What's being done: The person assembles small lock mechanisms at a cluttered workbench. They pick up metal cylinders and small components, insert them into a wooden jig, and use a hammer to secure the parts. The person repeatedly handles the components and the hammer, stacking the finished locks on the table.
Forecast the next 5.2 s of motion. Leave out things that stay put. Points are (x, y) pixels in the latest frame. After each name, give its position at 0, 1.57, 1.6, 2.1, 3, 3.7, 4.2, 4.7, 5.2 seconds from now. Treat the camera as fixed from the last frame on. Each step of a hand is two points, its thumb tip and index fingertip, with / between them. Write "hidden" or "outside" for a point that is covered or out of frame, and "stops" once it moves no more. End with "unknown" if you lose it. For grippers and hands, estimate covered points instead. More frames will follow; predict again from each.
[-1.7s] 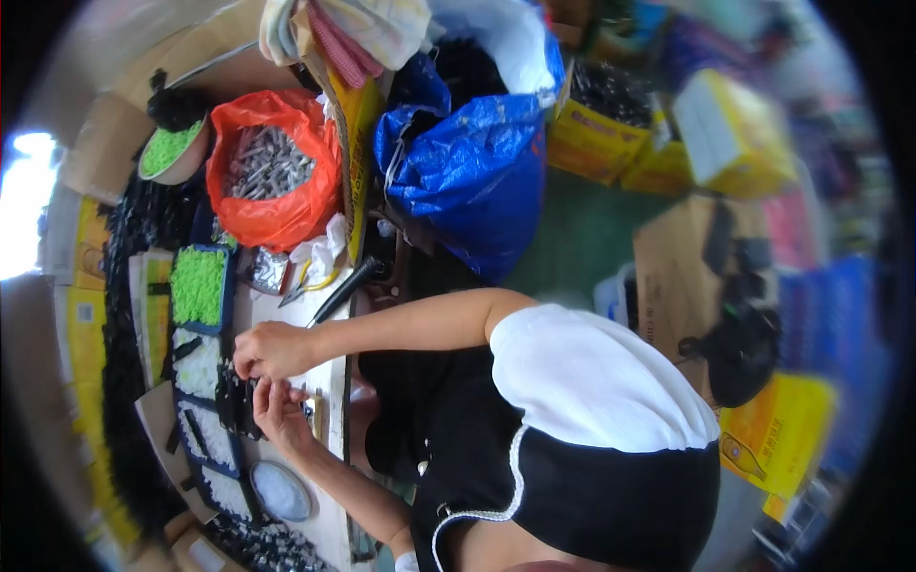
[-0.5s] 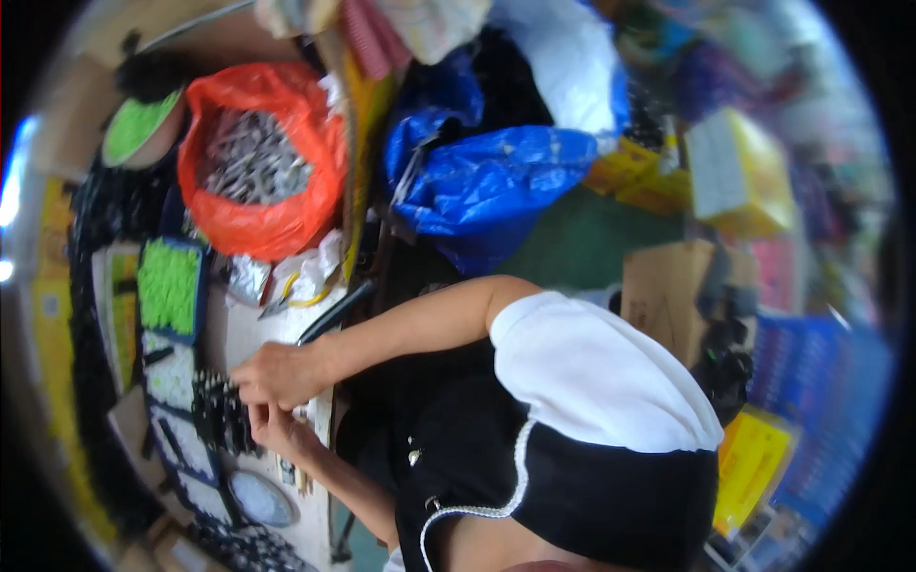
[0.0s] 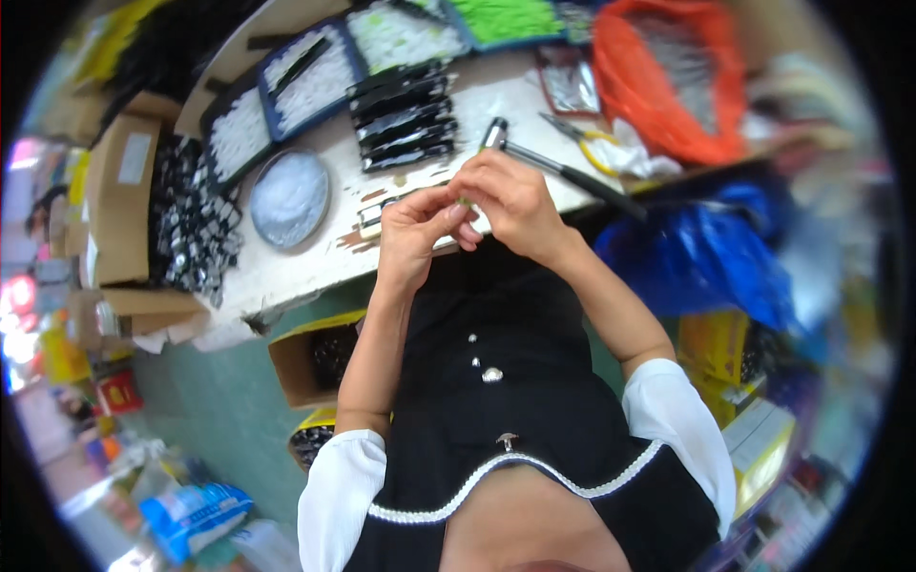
small green plastic part: (465, 202) (411, 199) (411, 199) (408, 202) (411, 199) stops
left hand: (462, 206)/(467, 192) (410, 213)/(408, 200) (409, 213)/(407, 200) (409, 217)/(405, 192) (407, 212)/(404, 208) (408, 215)/(404, 210) (412, 209)/(406, 196) (419, 209)/(416, 201) (276, 127)/(264, 122)
right hand: (467, 190)/(461, 185) (421, 206)/(415, 196) (420, 207)/(415, 197) (417, 207)/(411, 199) (426, 196)/(418, 195) (430, 204)/(420, 197) (474, 141)/(473, 138) (664, 61)/(664, 51) (679, 76)/(676, 61)

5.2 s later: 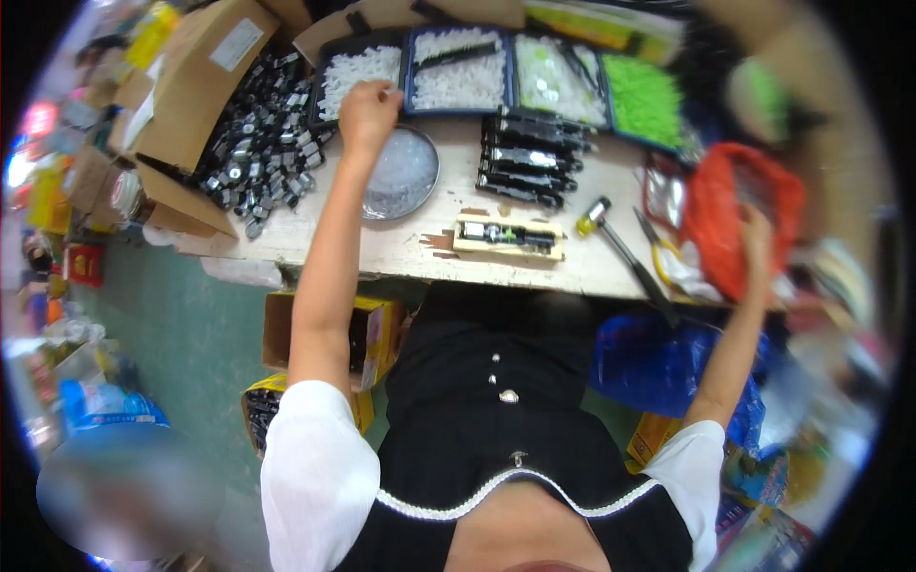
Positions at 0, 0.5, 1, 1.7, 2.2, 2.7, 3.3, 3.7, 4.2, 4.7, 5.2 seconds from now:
small white plastic pin: hidden hidden (362, 189) (367, 191) (447, 223) (464, 225) (490, 226) hidden hidden hidden hidden
gray lock slide bar: hidden hidden hidden (657, 202) (511, 224) (494, 232) (516, 232) (539, 234) (526, 234) stops
left hand: (401, 96)/(391, 84) (370, 72)/(371, 63) (360, 197)/(360, 186) (364, 198)/(364, 185) (437, 212)/(440, 208) (456, 217)/(461, 214) (485, 222)/(489, 214) (501, 240)/(502, 218) (503, 240)/(505, 218) (499, 239)/(501, 236) (498, 241)/(499, 238)
right hand: (741, 218)/(743, 205) (744, 206)/(747, 199) (767, 215)/(770, 208) (657, 207)/(661, 184) (510, 232)/(516, 215) (503, 245)/(515, 235) (540, 245)/(541, 228) (560, 244)/(565, 234) (548, 245)/(551, 235) (549, 240)/(550, 235) (543, 234)/(554, 235)

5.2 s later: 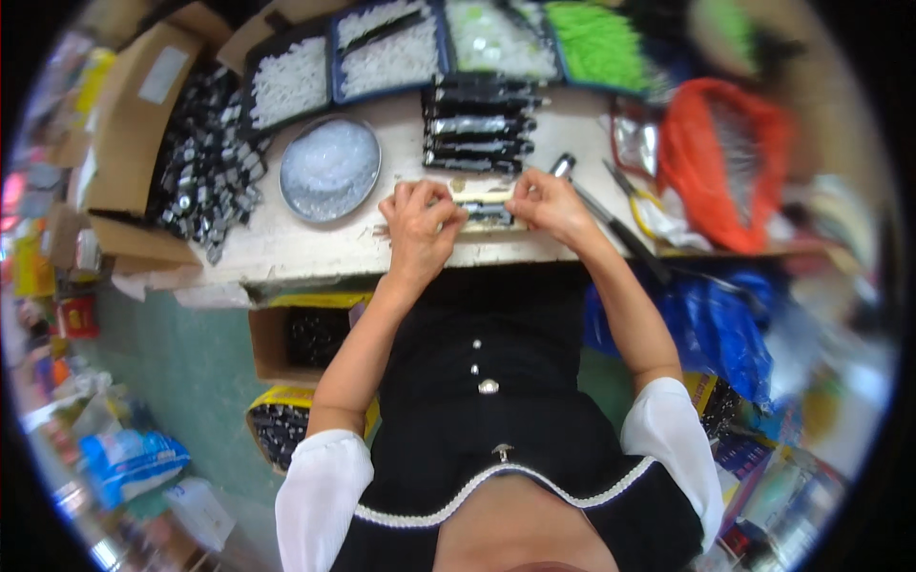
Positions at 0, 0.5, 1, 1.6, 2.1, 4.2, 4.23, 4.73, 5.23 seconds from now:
small hammer with yellow tip: (601, 214) (601, 214) (601, 214) (601, 214) (601, 214) (541, 209) (539, 208) (507, 202) (606, 216)
black lock cover: (518, 16) (520, 15) (542, 15) (472, 200) (451, 206) (467, 204) (467, 204) (467, 204) (479, 202)
left hand: (458, 219)/(458, 216) (462, 224)/(462, 221) (460, 219)/(460, 212) (444, 229)/(427, 188) (429, 224)/(421, 187) (423, 215)/(434, 157) (425, 216)/(431, 156) (407, 236)/(377, 187) (447, 216)/(462, 181)
right hand: (507, 203)/(519, 202) (532, 35)/(542, 29) (533, 20)/(536, 7) (480, 215)/(475, 189) (453, 222)/(447, 200) (494, 197)/(491, 189) (489, 189)/(486, 182) (445, 195)/(447, 186) (565, 183)/(567, 165)

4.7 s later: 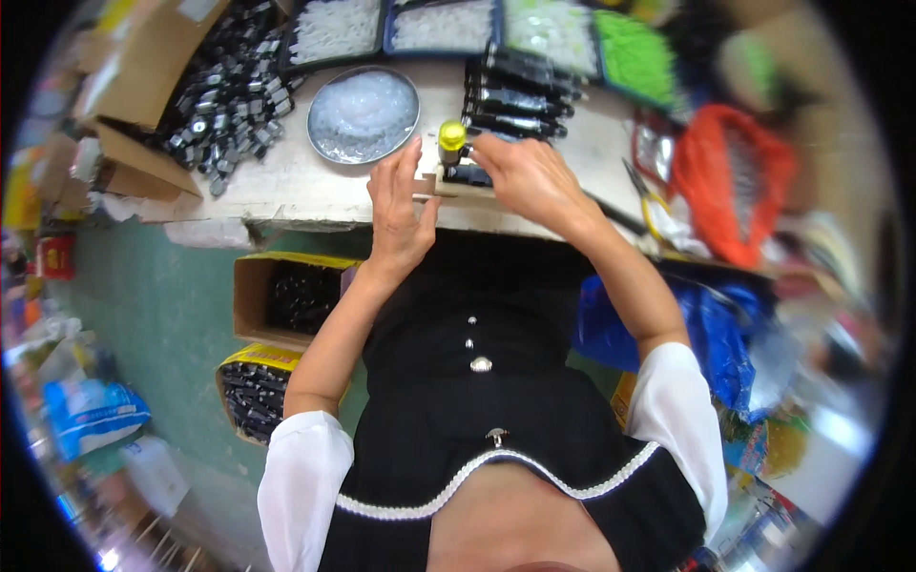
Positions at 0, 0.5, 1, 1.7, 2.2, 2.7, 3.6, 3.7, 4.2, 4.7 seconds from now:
small hammer with yellow tip: (541, 173) (624, 207) (626, 191) (620, 200) stops
black lock housing: (485, 179) (503, 180) (526, 76) (530, 65) stops
black lock cover: (484, 176) (502, 176) (528, 75) (530, 63) stops
black lock housing: outside outside outside outside (500, 81) (504, 171) (493, 174) stops
silver and black lock cylinder: hidden hidden hidden hidden hidden (248, 154) (408, 161) (435, 166) (450, 173) (451, 172)
left hand: (433, 192)/(418, 134) (474, 180)/(499, 147) (505, 91)/(525, 84) (264, 149)/(250, 142) (260, 133)/(249, 136) (255, 148)/(251, 141) (404, 171)/(403, 149) (434, 175)/(437, 154) (450, 170)/(449, 159) (447, 171)/(446, 156)
right hand: (482, 155)/(484, 149) (591, 170)/(595, 154) (610, 150)/(609, 137) outside (539, 75)/(518, 54) (517, 190)/(486, 181) (494, 167)/(494, 162) (494, 167)/(495, 165) (485, 174)/(491, 175) (494, 167)/(496, 169)

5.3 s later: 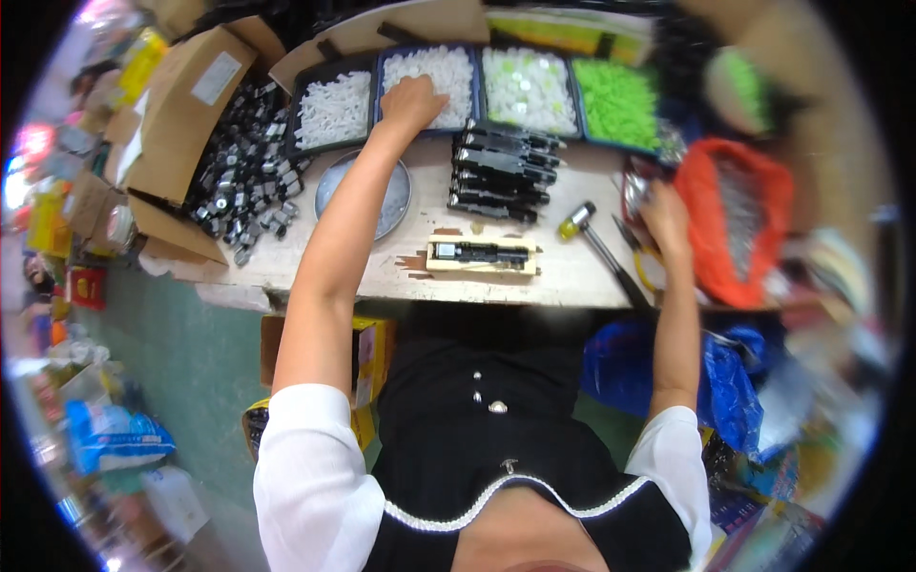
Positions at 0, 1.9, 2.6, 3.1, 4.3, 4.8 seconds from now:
small white plastic wheel: hidden (480, 252) (471, 243) (460, 244) hidden (464, 249)
left hand: (440, 100)/(425, 90) (482, 257)/(486, 229) (467, 247)/(467, 231) (454, 246)/(455, 230) (457, 248)/(455, 228) (448, 192)/(450, 190)
right hand: (655, 197)/(654, 193) (495, 246)/(493, 241) (482, 243)/(486, 239) (473, 244)/(475, 242) (473, 243)/(469, 240) (602, 219)/(599, 210)

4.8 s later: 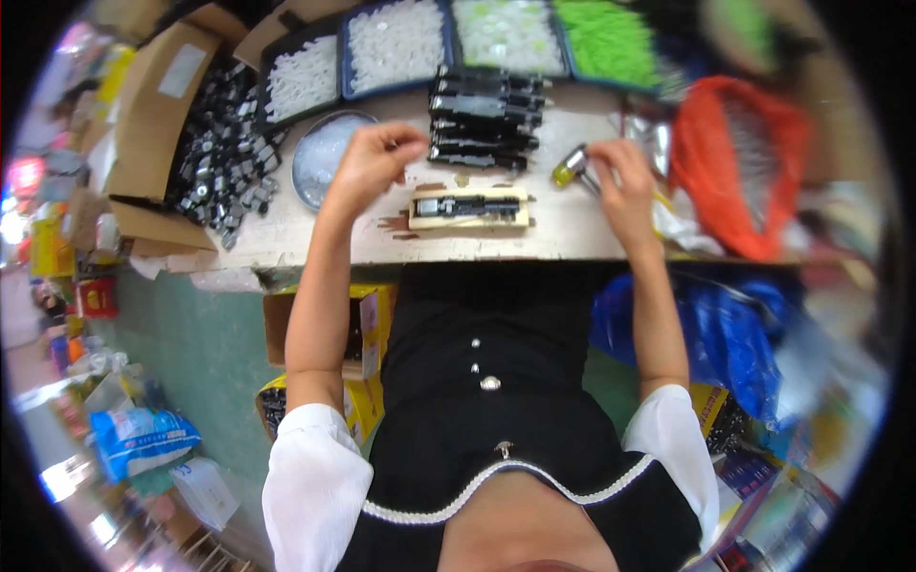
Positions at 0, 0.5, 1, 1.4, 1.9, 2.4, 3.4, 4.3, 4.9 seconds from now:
small white plastic wheel: hidden hidden hidden (478, 51) (483, 207) (468, 206) (461, 199) hidden hidden
tiny metal spring: hidden hidden hidden hidden (495, 195) (468, 200) hidden hidden hidden
left hand: (424, 148)/(427, 145) (481, 41)/(484, 39) (474, 28)/(478, 23) (475, 41)/(474, 36) (475, 213)/(490, 194) (457, 207)/(466, 196) (457, 220)/(455, 195) (593, 77)/(585, 64) (590, 49)/(593, 40)
right hand: (598, 163)/(594, 153) (643, 143)/(643, 137) (645, 148)/(641, 137) (638, 145)/(635, 132) (507, 193)/(499, 190) (475, 201)/(473, 190) (471, 214)/(468, 207) (640, 156)/(639, 155) (641, 150)/(635, 142)

